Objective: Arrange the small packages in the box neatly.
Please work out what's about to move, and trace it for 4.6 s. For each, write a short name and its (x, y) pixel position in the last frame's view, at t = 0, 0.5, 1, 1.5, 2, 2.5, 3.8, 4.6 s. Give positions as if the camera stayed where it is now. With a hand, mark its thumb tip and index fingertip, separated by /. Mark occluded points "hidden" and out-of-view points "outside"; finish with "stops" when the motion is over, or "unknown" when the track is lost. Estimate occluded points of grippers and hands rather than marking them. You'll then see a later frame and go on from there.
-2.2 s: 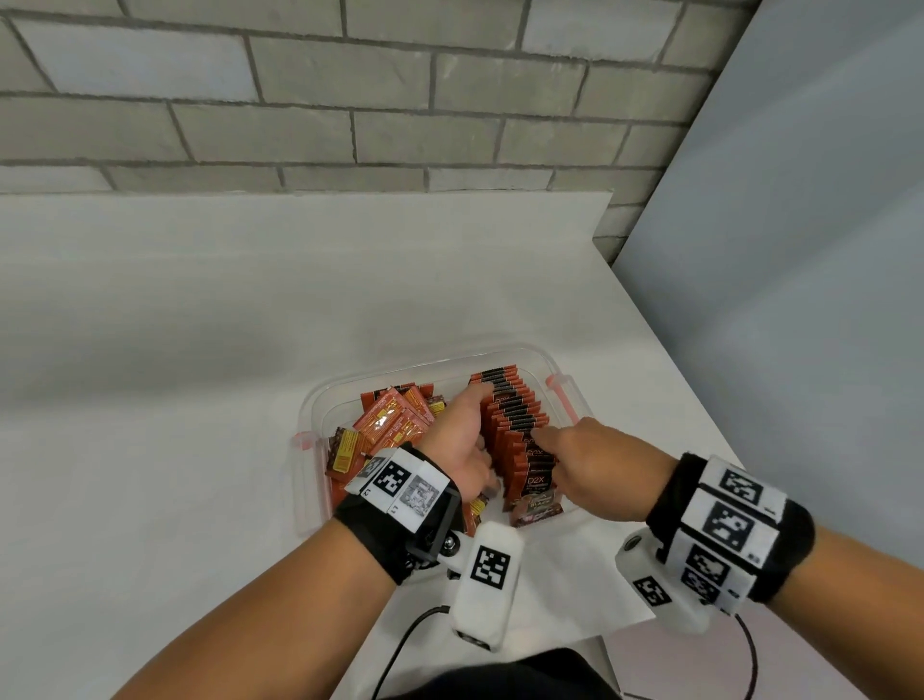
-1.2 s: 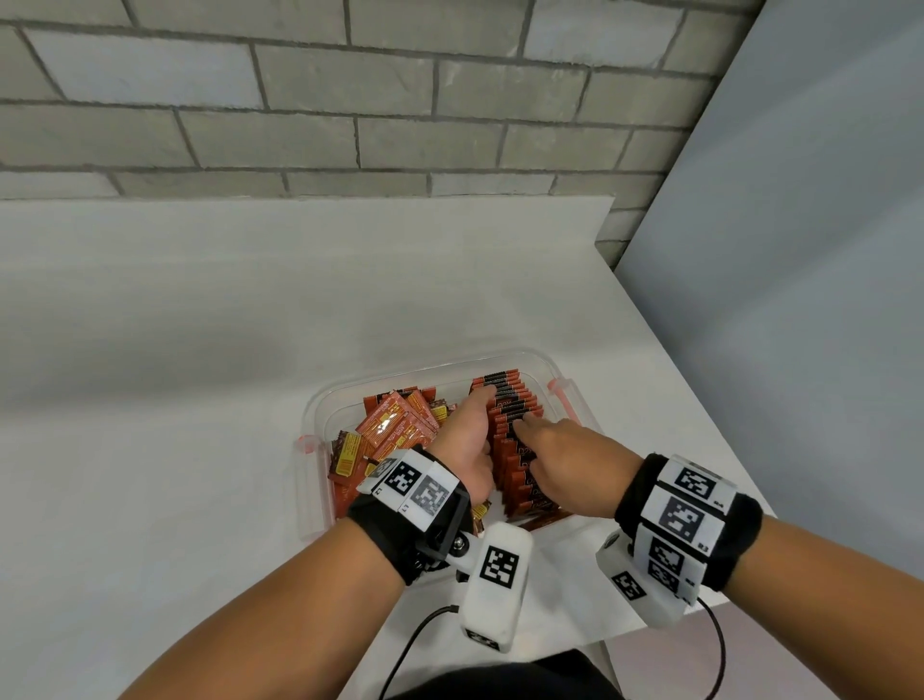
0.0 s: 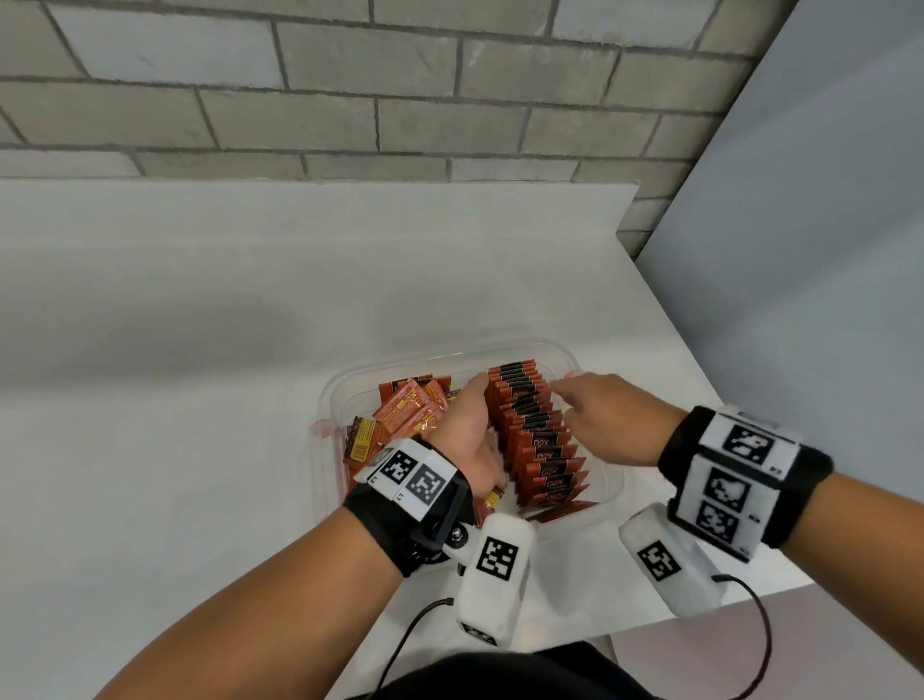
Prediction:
handful of orange coffee sachets: (410, 407) (410, 407) (410, 407) (410, 407) (410, 407) (410, 407) (395, 425) (434, 381)
left hand: (507, 380)/(531, 411) (509, 382)/(533, 419) (510, 392)/(531, 428) (511, 395)/(525, 432) (509, 399)/(520, 436) (512, 397)/(529, 435) (331, 408)/(332, 416) (287, 306)/(298, 315)
right hand: (569, 406)/(551, 419) (571, 422)/(559, 421) (572, 420)/(569, 403) (573, 425)/(573, 420) (569, 431)/(574, 405) (564, 434)/(572, 407) (407, 420)/(426, 419) (445, 386)/(430, 364)

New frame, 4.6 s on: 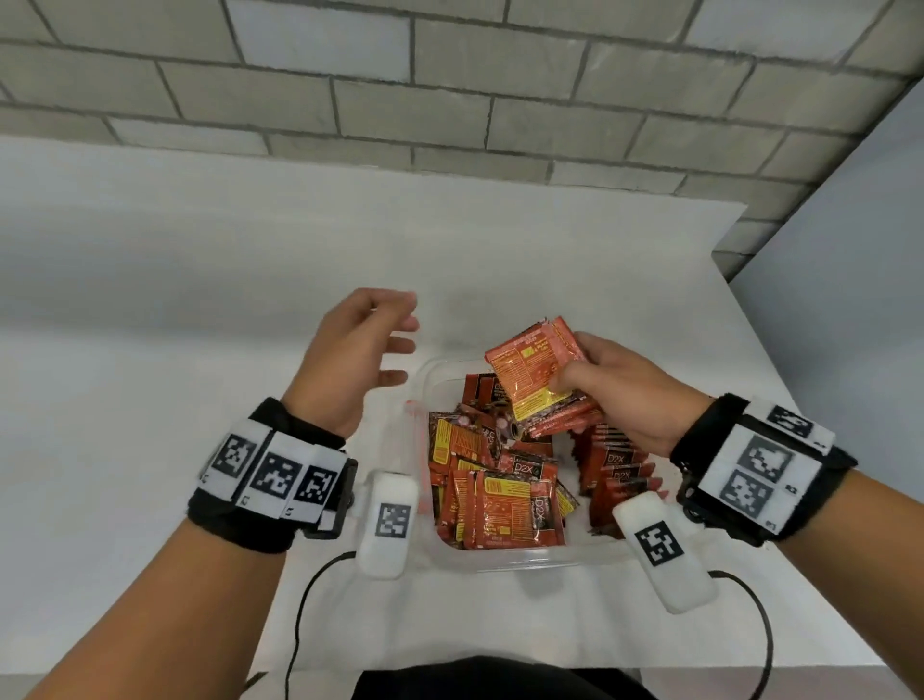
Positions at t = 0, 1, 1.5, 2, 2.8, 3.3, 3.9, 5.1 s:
handful of orange coffee sachets: (539, 377) (579, 371) (552, 368) (563, 368) (557, 355) (561, 366) (571, 384) (569, 375)
left hand: (411, 285)/(415, 295) (575, 358)/(583, 339) (549, 379)/(552, 342) (538, 353)/(551, 325) (558, 382)/(544, 317) (541, 355)/(532, 320) (567, 377)/(574, 359) (607, 340)/(624, 342)
right hand: (542, 383)/(529, 360) (579, 386)/(589, 307) (625, 344)/(637, 328) (588, 368)/(592, 330) (590, 352)/(585, 338) (609, 358)/(604, 344) (605, 378)/(599, 349) (576, 366)/(555, 338)

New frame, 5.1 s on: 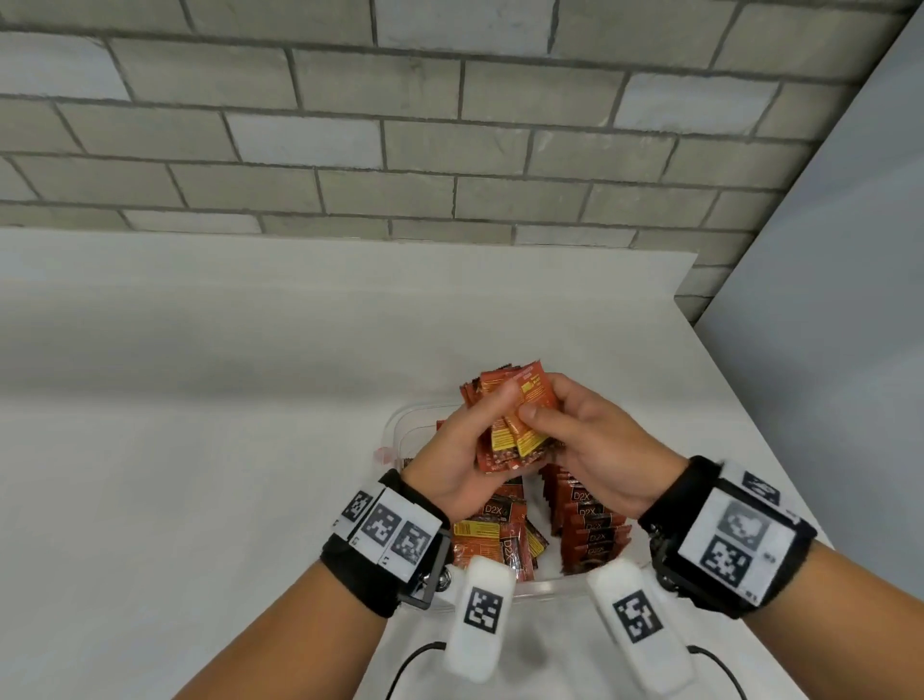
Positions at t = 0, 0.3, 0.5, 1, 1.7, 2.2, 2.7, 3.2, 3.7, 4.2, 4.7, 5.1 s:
handful of orange coffee sachets: (511, 416) (511, 425) (519, 444) (521, 443) (513, 431) (515, 430) (482, 414) (490, 416) (489, 413) stops
orange black-coffee sachet: hidden hidden hidden hidden (602, 410) (564, 416) (614, 498) (615, 533) (606, 528) (591, 538) (591, 548) (589, 551)
left hand: (535, 383)/(558, 384) (535, 421)/(546, 408) (538, 434)/(550, 430) (539, 426)/(553, 417) (544, 427)/(543, 379) (558, 439)/(556, 376) (510, 390)/(513, 364) (513, 389)/(521, 367) (513, 384)/(521, 364) (507, 388)/(515, 369) stops
right hand: (518, 408)/(503, 383) (492, 453)/(520, 338) (502, 522)/(481, 361) (498, 498)/(488, 360) (586, 396)/(594, 375) (570, 386)/(558, 346) (615, 487)/(596, 480) (612, 523)/(595, 514) (615, 529)/(594, 515) (602, 517)/(567, 502) (609, 532)/(605, 537) (608, 535)/(604, 538)

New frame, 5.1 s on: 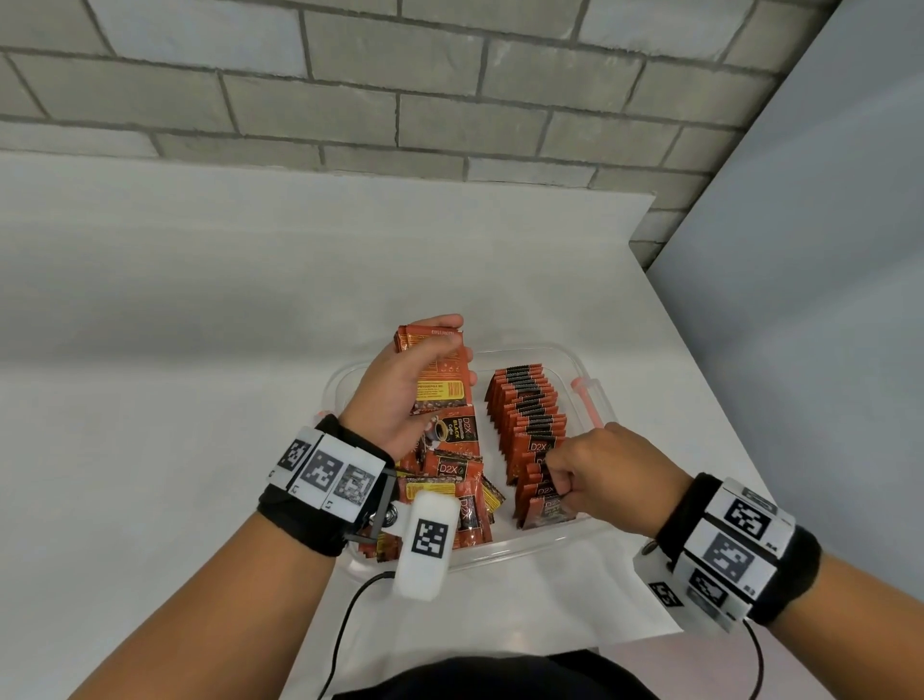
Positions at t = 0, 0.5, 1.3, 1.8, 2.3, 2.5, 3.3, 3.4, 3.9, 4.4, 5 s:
handful of orange coffee sachets: (435, 369) (444, 376) (474, 396) (475, 389) (443, 361) (449, 364) (451, 372) (455, 371) (453, 383) (458, 387) (502, 409)
orange black-coffee sachet: hidden hidden hidden (528, 352) (501, 351) (510, 347) (567, 491) (568, 492) (553, 511) (547, 513) (560, 517)
left hand: (457, 336)/(467, 318) (466, 347)/(476, 329) (502, 381)/(509, 347) (490, 321)/(514, 345) (495, 347)/(482, 306) (500, 362)/(491, 310) (477, 344)/(482, 316) (480, 343)/(484, 316) (481, 354)/(484, 329) (483, 359)/(488, 334) (527, 417)/(534, 361)
right hand: (565, 488)/(560, 491) (564, 490)/(575, 488) (562, 415)/(563, 403) (541, 361)/(559, 347) (524, 373)/(534, 349) (537, 362)/(535, 338) (573, 468)/(569, 483) (571, 469)/(563, 482) (558, 484)/(534, 491) (569, 475)/(562, 496) (530, 400)/(524, 356)

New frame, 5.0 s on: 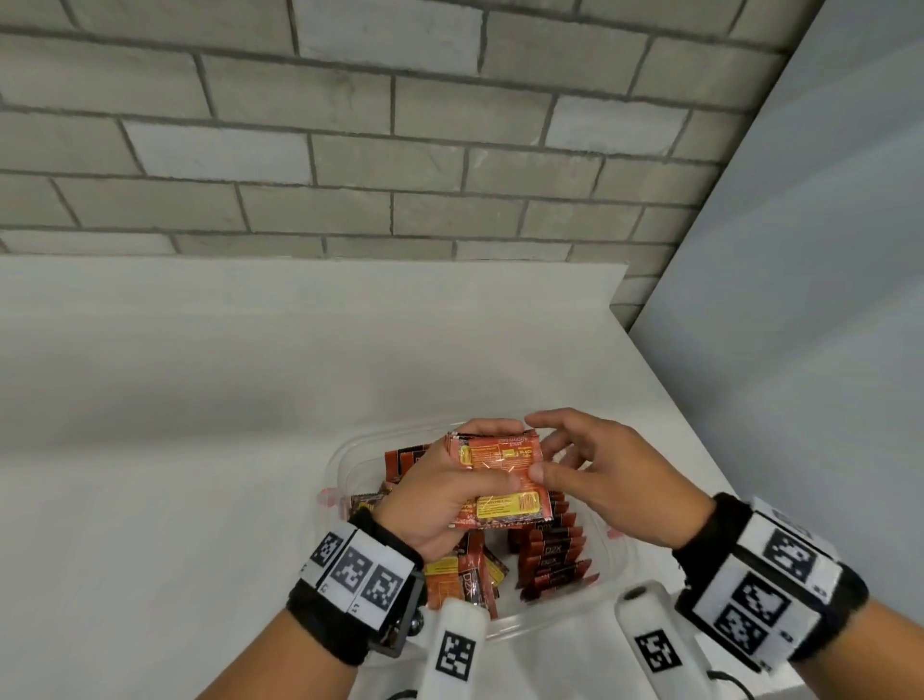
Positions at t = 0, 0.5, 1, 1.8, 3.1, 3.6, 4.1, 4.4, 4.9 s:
row of upright red and black coffee sachets: (550, 531) (550, 531) (550, 531) (550, 531) (550, 531) (550, 531) (550, 531) (542, 505) (540, 506)
handful of orange coffee sachets: (498, 479) (450, 452) (468, 454) (436, 454) (444, 458) (454, 461) (479, 506) (500, 540) (506, 529)
orange black-coffee sachet: hidden (507, 472) (532, 447) (559, 576) (548, 583) (546, 585) (566, 586) stops
left hand: (523, 486)/(526, 430) (486, 445)/(485, 399) (506, 462)/(502, 401) (451, 416)/(457, 397) (459, 421)/(469, 405) (468, 425)/(478, 409) (494, 473)/(499, 464) (505, 509)/(520, 500) (511, 511)/(526, 504)
right hand: (524, 469)/(516, 427) (535, 524)/(528, 481) (559, 430)/(557, 405) (555, 542)/(530, 557) (562, 554)/(550, 565) (566, 561)/(559, 570) (581, 485)/(573, 470) (568, 489)/(568, 477) (562, 492)/(567, 469)

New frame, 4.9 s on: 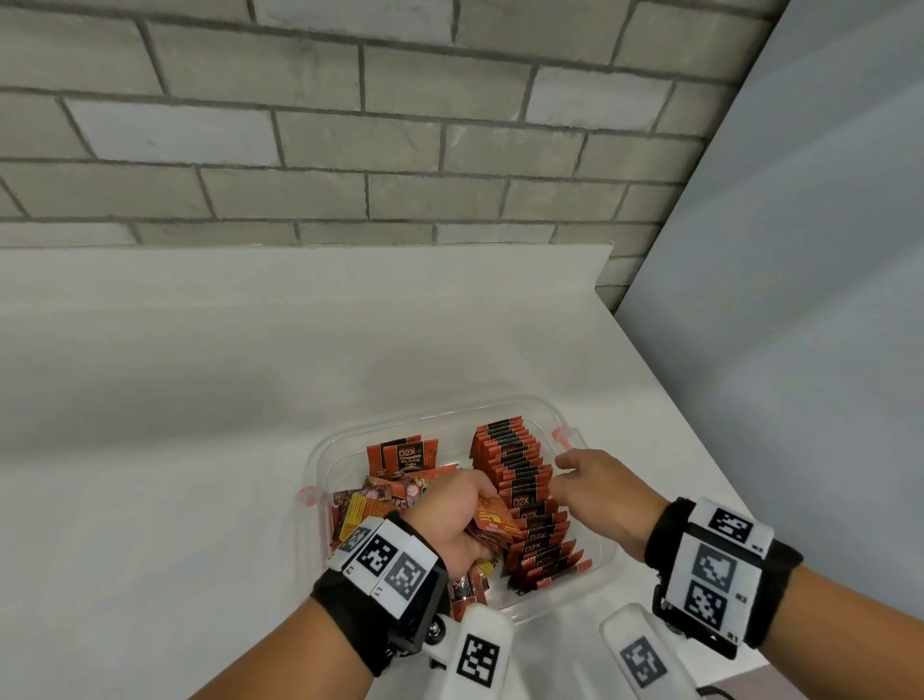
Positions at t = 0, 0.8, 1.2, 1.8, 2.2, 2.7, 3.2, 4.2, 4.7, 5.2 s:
row of upright red and black coffee sachets: (527, 499) (524, 496) (524, 498) (525, 499) (525, 498) (525, 499) (525, 500) (534, 537) stops
handful of orange coffee sachets: (494, 521) (488, 502) (491, 499) (492, 488) (490, 486) (495, 522) (501, 524) (474, 487) (431, 467) (449, 477)
orange black-coffee sachet: hidden hidden hidden hidden hidden hidden hidden (487, 485) (476, 468) (518, 484)
left hand: (498, 502)/(513, 494) (489, 482)/(500, 474) (491, 479)/(496, 470) (492, 473)/(500, 465) (491, 469)/(499, 462) (496, 503)/(515, 496) (502, 504)/(521, 493) (499, 468)/(510, 466) (468, 450)/(470, 426) (496, 462)/(498, 438)
right hand: (550, 480)/(555, 456) (538, 479)/(547, 445) (534, 471)/(534, 445) (535, 464)/(540, 429) (534, 468)/(539, 430) (533, 462)/(537, 485) (524, 470)/(528, 493) (492, 477)/(485, 422) (483, 479)/(486, 468) (520, 461)/(494, 421)

